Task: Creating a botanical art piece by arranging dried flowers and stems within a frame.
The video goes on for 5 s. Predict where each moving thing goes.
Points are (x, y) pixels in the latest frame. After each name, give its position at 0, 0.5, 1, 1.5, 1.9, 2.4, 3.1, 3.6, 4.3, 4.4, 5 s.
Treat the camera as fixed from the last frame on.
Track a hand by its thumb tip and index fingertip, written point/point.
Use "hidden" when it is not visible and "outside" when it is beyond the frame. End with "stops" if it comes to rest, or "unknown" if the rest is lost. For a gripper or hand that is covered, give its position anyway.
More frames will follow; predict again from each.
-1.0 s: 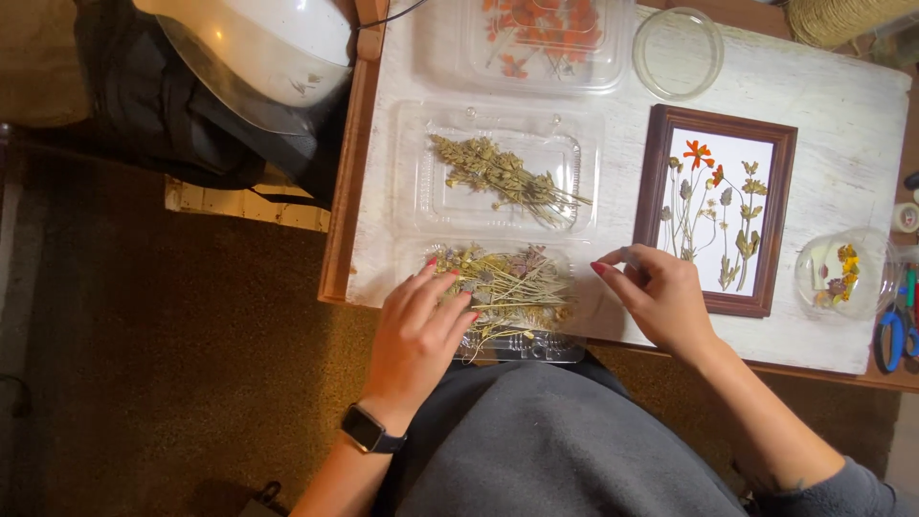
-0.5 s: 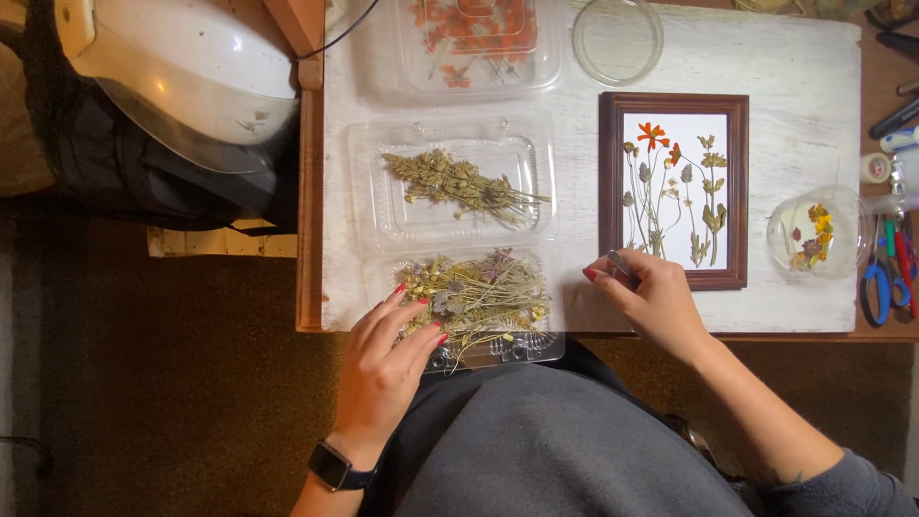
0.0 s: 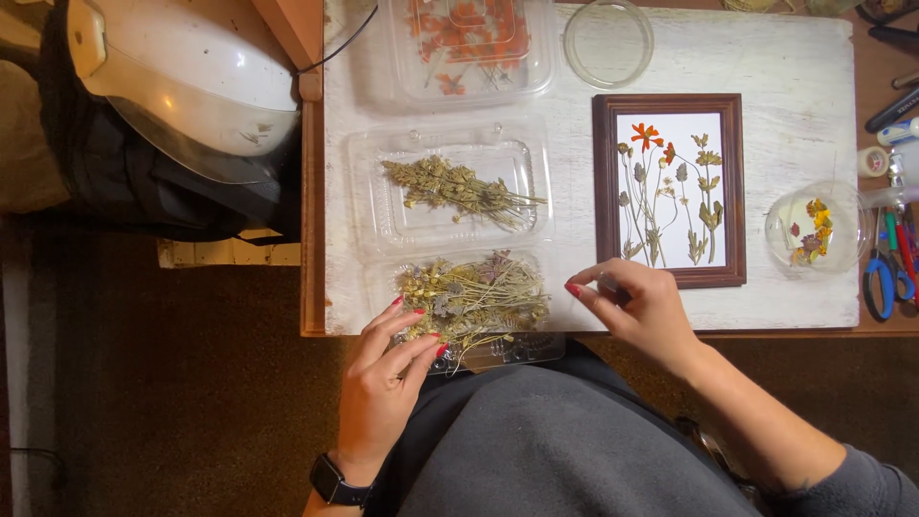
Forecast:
metal tweezers: (609, 289) (587, 280) (496, 309) (516, 269) (536, 265) (550, 266) (728, 296) (713, 303) (709, 248) (704, 240) (685, 215)
thin dried stem with dark brown bud: hidden hidden hidden hidden (499, 275) (500, 296) (555, 317) (586, 331) (600, 325) (595, 325) (588, 326)
left hand: (437, 349)/(434, 336) (392, 252)/(390, 245) (414, 223)/(413, 212) (394, 266)/(388, 250) (492, 307)/(506, 293) (501, 316)/(509, 307) (551, 332)/(550, 325) (577, 342)/(577, 335) (598, 343)/(598, 335) (593, 345)/(593, 336) (587, 346)/(587, 339)
right hand: (585, 293)/(579, 282) (561, 291)/(556, 276) (500, 311)/(488, 298) (501, 289)/(500, 281) (509, 285)/(504, 289) (530, 285)/(511, 292) (719, 289)/(700, 301) (706, 306)/(694, 291) (692, 255)/(701, 239) (691, 244)/(699, 229) (671, 224)/(679, 209)

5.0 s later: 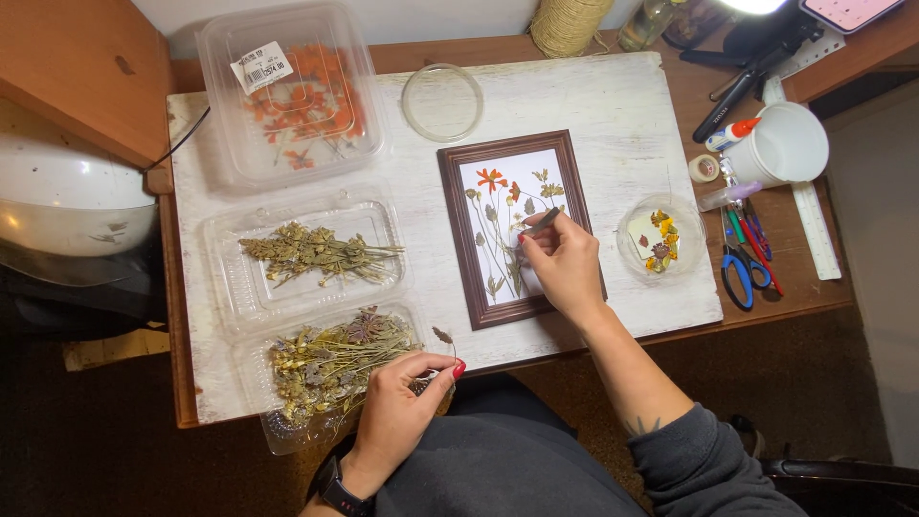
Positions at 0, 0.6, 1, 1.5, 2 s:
metal tweezers: (536, 227) (550, 228) (603, 245) (575, 274) (470, 276)
thin dried stem with dark brown bud: (454, 352) (450, 348) (447, 343) (444, 335) (411, 346)
dried stem with gray bud and green leaves: (501, 244) (500, 243) (547, 251) (531, 274) (446, 291)
left hand: (453, 371)/(456, 364) (449, 368)/(452, 361) (448, 359)/(451, 353) (449, 355)/(454, 348) (412, 358)/(415, 350)
right hand: (525, 238)/(529, 222) (536, 233)/(543, 222) (584, 250)/(595, 238) (560, 277)/(565, 264) (465, 284)/(469, 273)

